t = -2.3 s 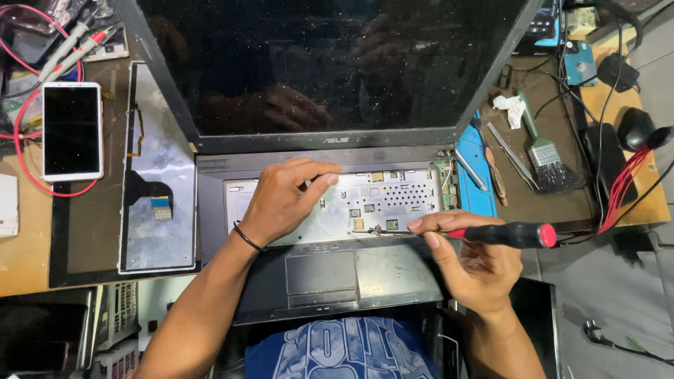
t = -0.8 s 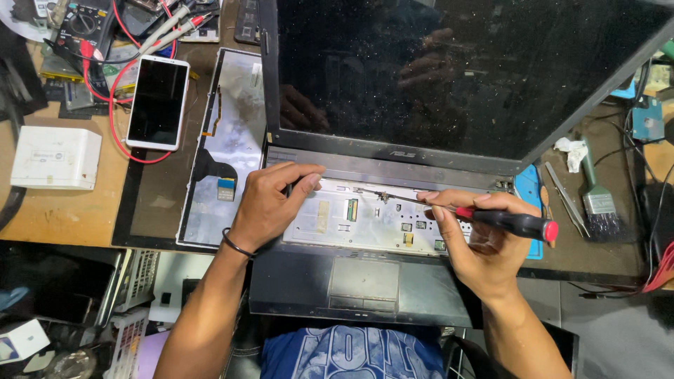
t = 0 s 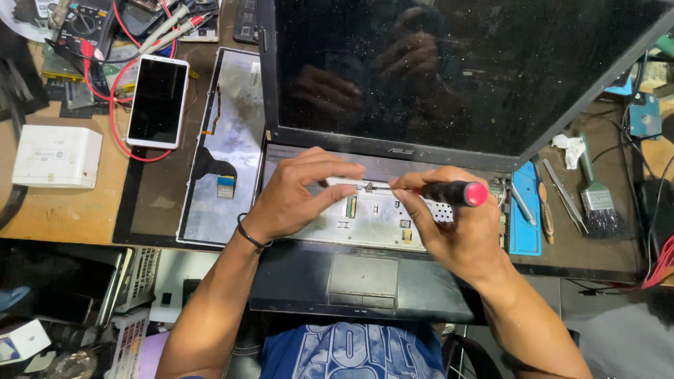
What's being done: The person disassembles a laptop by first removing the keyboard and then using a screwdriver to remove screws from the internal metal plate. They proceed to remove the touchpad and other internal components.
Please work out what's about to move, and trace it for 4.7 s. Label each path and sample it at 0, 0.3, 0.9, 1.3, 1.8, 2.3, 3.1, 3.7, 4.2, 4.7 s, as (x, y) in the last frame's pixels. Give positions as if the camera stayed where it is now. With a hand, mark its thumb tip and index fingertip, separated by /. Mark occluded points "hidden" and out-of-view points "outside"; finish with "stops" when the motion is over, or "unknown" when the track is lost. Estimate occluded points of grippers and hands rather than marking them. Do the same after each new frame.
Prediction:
red and black screwdriver: (430, 191) (414, 174) (399, 168) (400, 173) (385, 178) (363, 183) (407, 168) (414, 169) (462, 175) (477, 173)
left hand: (356, 191)/(367, 176) (385, 193)/(387, 189) (393, 192)/(375, 188) (329, 174)/(330, 174) (282, 181)/(287, 185) (292, 188)/(294, 191) (297, 190)/(299, 193) (340, 211)/(341, 187) (355, 206)/(353, 203) (365, 194)/(374, 186)
right hand: (391, 196)/(405, 187) (384, 207)/(408, 148) (387, 200)/(433, 169) (450, 206)/(436, 187) (395, 180)/(430, 157) (402, 203)/(383, 176) (421, 164)/(386, 153) (416, 174)/(419, 168) (481, 170)/(487, 159) (508, 155)/(528, 143)

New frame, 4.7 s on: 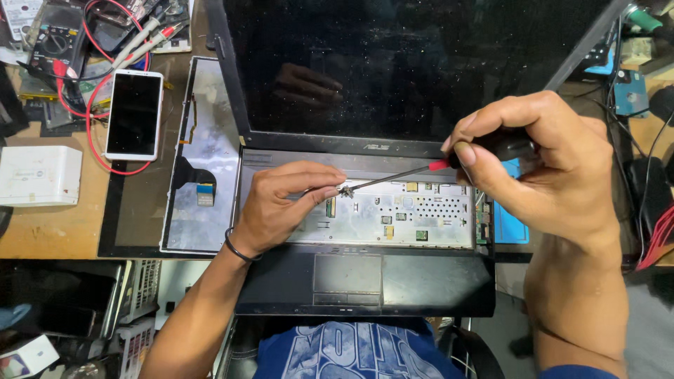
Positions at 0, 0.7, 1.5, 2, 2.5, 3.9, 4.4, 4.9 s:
red and black screwdriver: (440, 165) (458, 207) (563, 214) (541, 197) stops
left hand: (334, 193)/(342, 186) (351, 212)/(351, 184) (315, 308)/(306, 250) (329, 327)/(330, 266) (255, 249)/(236, 222) (312, 331)/(324, 269) (326, 321)/(320, 266) (329, 326)/(337, 274)
right hand: (460, 147)/(477, 133) (483, 232)/(477, 209) (567, 232)/(572, 225) (551, 215)/(558, 206) (478, 271)/(488, 258) (485, 277)/(482, 260) (488, 284)/(489, 257) (458, 337)/(477, 272)

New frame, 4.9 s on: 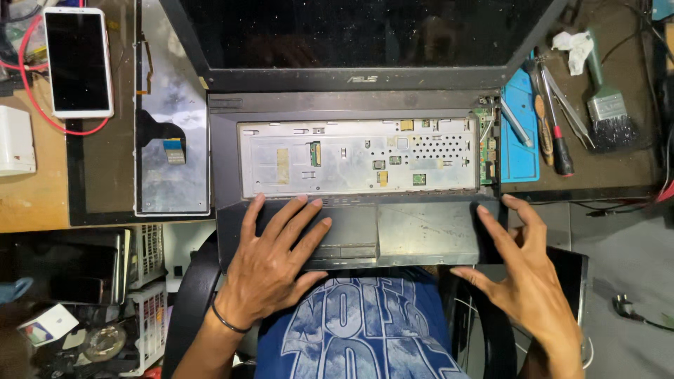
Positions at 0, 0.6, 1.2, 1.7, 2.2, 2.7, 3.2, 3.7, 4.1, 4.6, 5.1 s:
black ASUS laptop: (360, 116) (360, 129) (364, 152) (366, 152) (366, 147) (360, 162) (361, 157) (361, 155) (360, 157) (355, 171) (353, 177)
left hand: (325, 280)/(329, 226) (367, 329)/(372, 327) (358, 281)/(359, 277) (352, 272)/(347, 265) (361, 266)/(349, 252) (364, 267)/(345, 248) (363, 269)/(340, 249) (361, 266)/(344, 256) (358, 271)/(337, 267) (295, 272)/(277, 252) (274, 258)/(235, 258)
right hand: (463, 284)/(484, 214) (458, 267)/(475, 231) (460, 266)/(477, 236) (463, 262)/(478, 238) (459, 267)/(475, 245) (352, 298)/(321, 259) (330, 282)/(292, 246) (327, 287)/(289, 241) (329, 281)/(287, 248) (320, 281)/(272, 273) (293, 310)/(286, 293)

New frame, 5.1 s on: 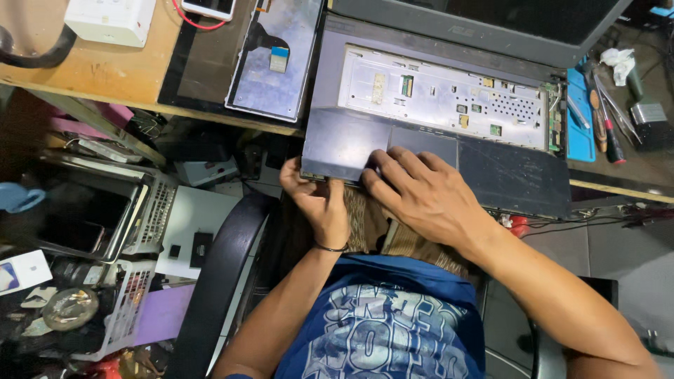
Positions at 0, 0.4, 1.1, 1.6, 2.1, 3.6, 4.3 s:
black ASUS laptop: (447, 93) (449, 94) (449, 90) (453, 81) (462, 68) (448, 73) (452, 66)
left hand: (340, 178)/(301, 169) (337, 170)/(306, 157) (333, 171)/(307, 154) (330, 179)/(311, 152) (330, 180)/(312, 160) (347, 168)/(308, 150) (306, 164)/(300, 159)
right hand: (378, 196)/(373, 180) (389, 193)/(382, 181) (469, 167)/(472, 147) (536, 154)/(534, 117) (551, 147)/(553, 117) (563, 161)/(550, 151) (579, 161)/(576, 145)

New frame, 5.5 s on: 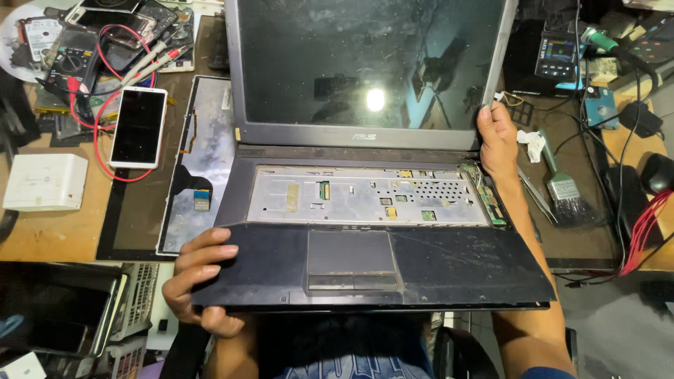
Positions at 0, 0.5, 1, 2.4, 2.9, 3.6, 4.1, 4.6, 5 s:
black ASUS laptop: (364, 166) (365, 213) (352, 246) (344, 214) (358, 255) (354, 223) (355, 214) (358, 208) (356, 183)
left hand: (208, 310)/(207, 279) outside/(133, 359) outside/(120, 350) (56, 318)/(107, 283) (137, 278)/(143, 230) (201, 197)/(189, 157) (204, 181)/(194, 146) (201, 190)/(212, 182) (199, 208)/(222, 195)
right hand: (485, 117)/(479, 115) (498, 161)/(492, 163) (478, 195)/(473, 201) (540, 236)/(545, 222) (550, 272)/(549, 214) (541, 245)/(537, 177) (531, 218)/(509, 160) (533, 202)/(520, 159) (533, 213)/(511, 182)

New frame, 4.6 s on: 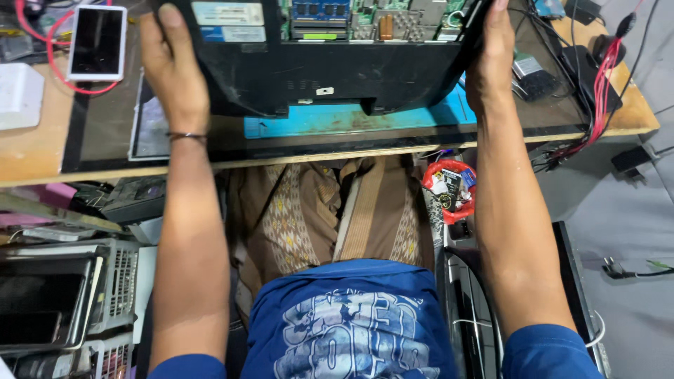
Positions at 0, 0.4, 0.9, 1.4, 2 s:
black ASUS laptop: (335, 51) (328, 11) (331, 36) (323, 52) (326, 47)
left hand: (166, 22)/(179, 38) (166, 35)/(191, 47) (161, 76)/(200, 96) (167, 85)/(188, 104) (178, 52)/(195, 88)
right hand: (500, 10)/outside (502, 27)/(477, 16) (538, 45)/(499, 46) (510, 52)/(480, 49) (492, 26)/(485, 71)

